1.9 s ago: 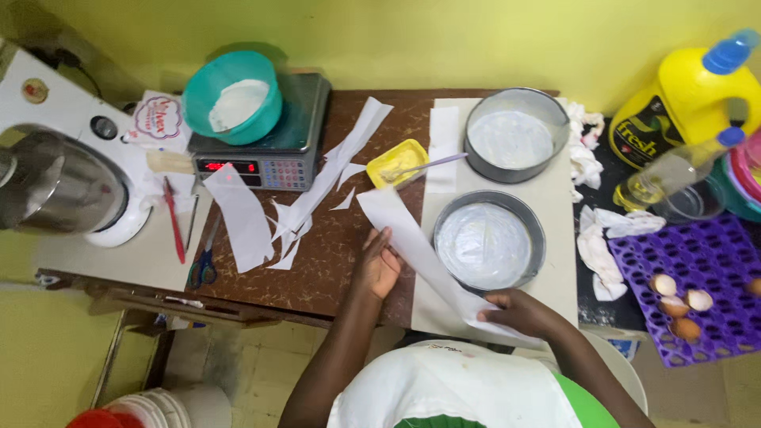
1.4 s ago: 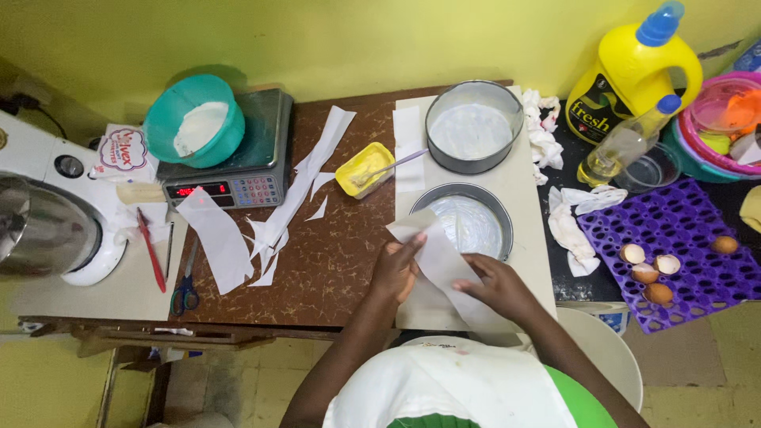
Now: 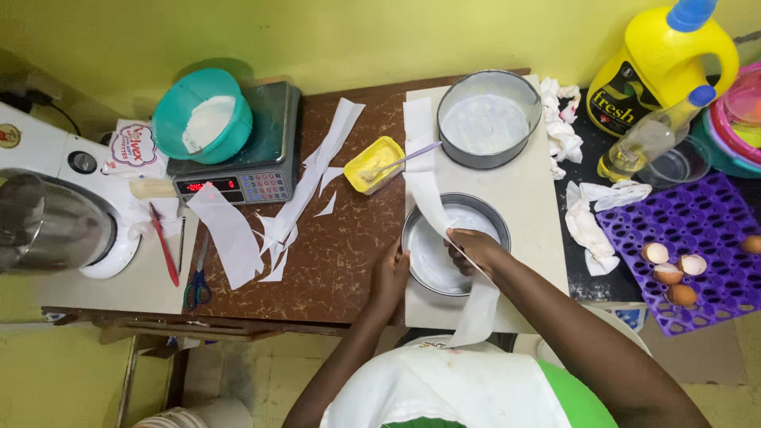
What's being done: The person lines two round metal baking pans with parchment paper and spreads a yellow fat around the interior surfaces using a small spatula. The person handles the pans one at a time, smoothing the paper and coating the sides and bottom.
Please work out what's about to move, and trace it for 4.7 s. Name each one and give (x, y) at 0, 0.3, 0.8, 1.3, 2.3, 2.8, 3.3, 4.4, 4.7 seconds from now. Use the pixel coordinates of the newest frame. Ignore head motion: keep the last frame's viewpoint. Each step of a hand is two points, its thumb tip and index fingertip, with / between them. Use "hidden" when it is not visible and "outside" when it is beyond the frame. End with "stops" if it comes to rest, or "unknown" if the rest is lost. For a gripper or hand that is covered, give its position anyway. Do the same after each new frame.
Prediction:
long parchment paper strip: (452, 238) (436, 261) (434, 273) (434, 283) (433, 277) (448, 267) (474, 260) (464, 271) (462, 273)
left hand: (411, 255)/(405, 234) (405, 236)/(403, 222) (417, 217)/(418, 204) (422, 215)/(419, 210) (423, 210)/(417, 206) (414, 242)/(413, 240) (412, 241)/(408, 244) (405, 259)/(402, 265) (412, 224)/(411, 228)
right hand: (448, 232)/(444, 242) (433, 250)/(433, 263) (429, 254)/(438, 259) (424, 237)/(423, 226) (429, 239)/(430, 225) (485, 265)/(480, 263) (412, 286)/(424, 257) (421, 288)/(424, 285) (425, 291)/(427, 287)

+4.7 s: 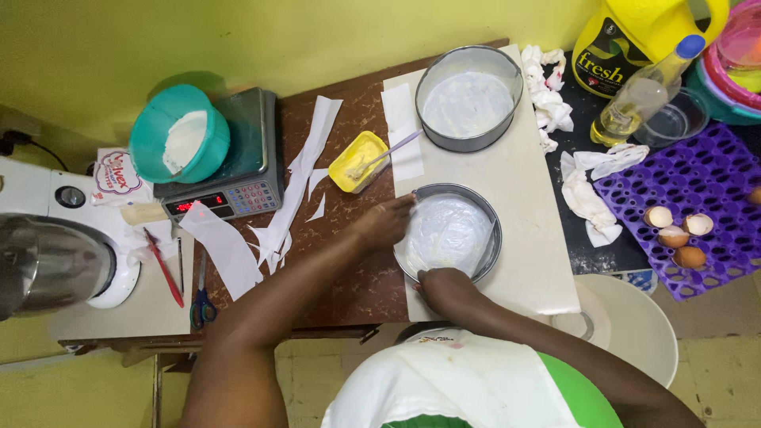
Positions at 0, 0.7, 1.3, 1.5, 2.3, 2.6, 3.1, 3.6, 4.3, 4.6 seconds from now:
small lilac spatula: (384, 155) (384, 155) (384, 155) (384, 155) (400, 170) (415, 189) (447, 240) (437, 229) (446, 228) (449, 224)
yellow tub of fat: (359, 162) (359, 162) (359, 162) (359, 162) (376, 153) (384, 164) (374, 175) stops
left hand: (399, 220)/(399, 224) (392, 243)/(395, 243) (397, 263)/(382, 237) (389, 247)/(389, 219) (350, 186)/(349, 176) (381, 227)/(380, 210) (377, 237)/(387, 219) (390, 240)/(393, 221) (398, 220)/(406, 206) (399, 223)/(405, 206)
right hand: (422, 285)/(424, 281) (436, 297)/(450, 299) (420, 293)/(433, 298) (433, 289)/(448, 291) (408, 167)/(414, 180) (428, 190)/(412, 199) (480, 255)/(471, 253) (455, 242)/(448, 233) (479, 244)/(461, 232) (475, 235)/(468, 223)

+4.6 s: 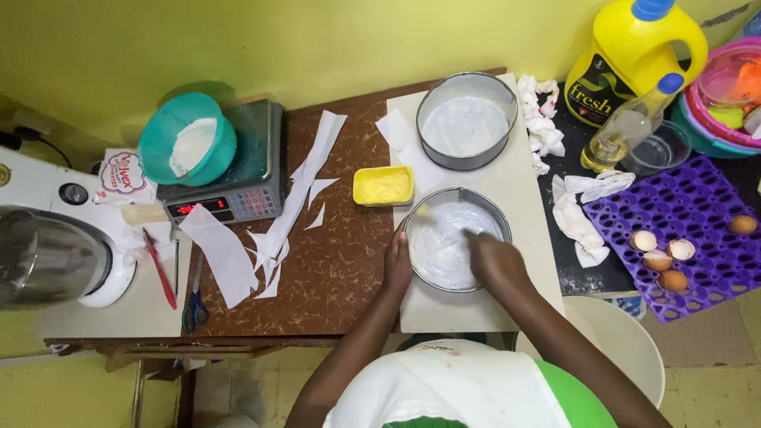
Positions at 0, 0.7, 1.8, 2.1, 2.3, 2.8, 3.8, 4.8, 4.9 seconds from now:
round metal baking pan: (458, 239) (460, 232) (459, 249) (461, 245) (464, 243) (471, 248) (468, 251) (457, 257) (457, 257)
small lilac spatula: (449, 238) (443, 240) (464, 234) (462, 246) (452, 240) (460, 246) (473, 238) (395, 200) (395, 200)
left hand: (401, 234)/(408, 219) (408, 241)/(407, 223) (405, 245)/(405, 226) (403, 239)/(405, 222) (421, 267)/(409, 247) (414, 252)/(416, 230) (414, 246)/(416, 225) (394, 257)/(389, 240) (389, 252)/(387, 236)
right hand: (474, 250)/(468, 238) (454, 251)/(450, 241) (479, 256)/(473, 247) (483, 264)/(472, 253) (471, 258)/(463, 247) (483, 257)/(475, 252) (492, 257)/(477, 240) (426, 184)/(430, 182) (421, 185)/(426, 178)

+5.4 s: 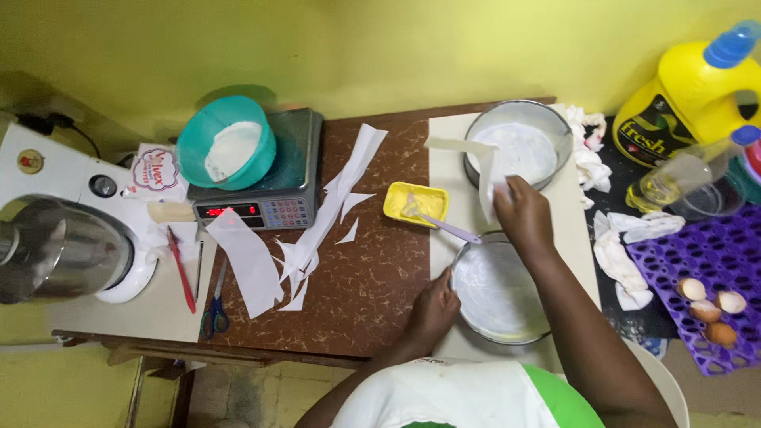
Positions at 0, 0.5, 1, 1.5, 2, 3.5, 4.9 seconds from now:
round metal baking pan: (504, 288) (492, 289) (492, 289) (504, 304) (504, 303) (508, 302) (501, 309)
short parchment paper strip: (483, 166) (483, 270) (510, 295) (469, 299) (474, 301) (469, 298) (468, 305)
left hand: (454, 294)/(449, 267) (498, 299)/(490, 292) (471, 288)/(470, 271) (467, 264)/(458, 256) (470, 262)/(469, 255) (461, 276)/(461, 262) (452, 295)/(450, 265)
right hand: (498, 192)/(500, 187) (494, 330)/(502, 328) (508, 280)/(506, 285) (463, 274)/(459, 278) (475, 291)/(481, 287) (467, 307)/(463, 303) (474, 306)/(476, 296)

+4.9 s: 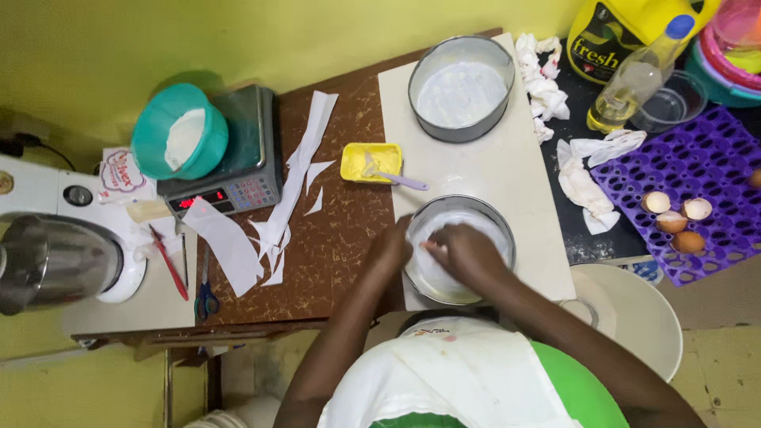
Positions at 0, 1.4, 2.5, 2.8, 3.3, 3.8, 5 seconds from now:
round metal baking pan: (458, 250) (453, 256) (449, 256) (455, 253) (457, 230) (450, 221) (459, 221)
small lilac spatula: (396, 178) (396, 178) (449, 184) (460, 241) (444, 239) (464, 203) (441, 231)
left hand: (409, 244)/(407, 216) (401, 241)/(399, 239) (401, 251)/(389, 226) (417, 271)/(398, 244) (423, 260)/(399, 236) (422, 255)/(395, 236) (418, 245)/(404, 210)
right hand: (428, 250)/(432, 241) (410, 239)/(410, 241) (469, 213)/(465, 208) (478, 268)/(476, 258) (463, 247)/(463, 249) (483, 227)/(477, 214) (466, 243)/(459, 234)

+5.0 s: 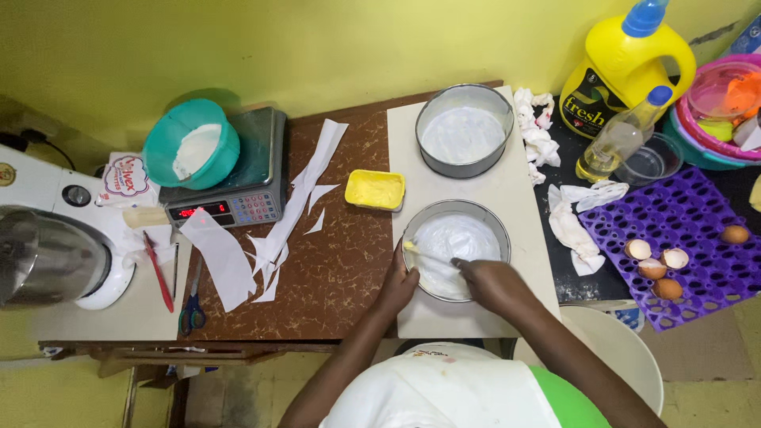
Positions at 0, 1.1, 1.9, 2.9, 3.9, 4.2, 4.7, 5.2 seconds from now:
round metal baking pan: (457, 250) (465, 259) (460, 241) (455, 260) (456, 244) (458, 249) (475, 242) (475, 244)
small lilac spatula: (439, 258) (453, 249) (454, 274) (453, 243) (443, 257) (449, 270) (470, 246) (556, 249)
left hand: (416, 270)/(404, 235) (421, 270)/(409, 245) (411, 264)/(408, 251) (404, 255)/(404, 235) (405, 262)/(404, 246) (406, 265)/(404, 243) (430, 276)/(417, 248) (421, 259)/(419, 238)
right hand: (464, 270)/(457, 262) (476, 266)/(463, 259) (479, 284)/(471, 275) (467, 260)/(461, 256) (465, 273)/(460, 269) (469, 278)/(464, 272) (486, 263)/(479, 253) (536, 257)/(534, 246)

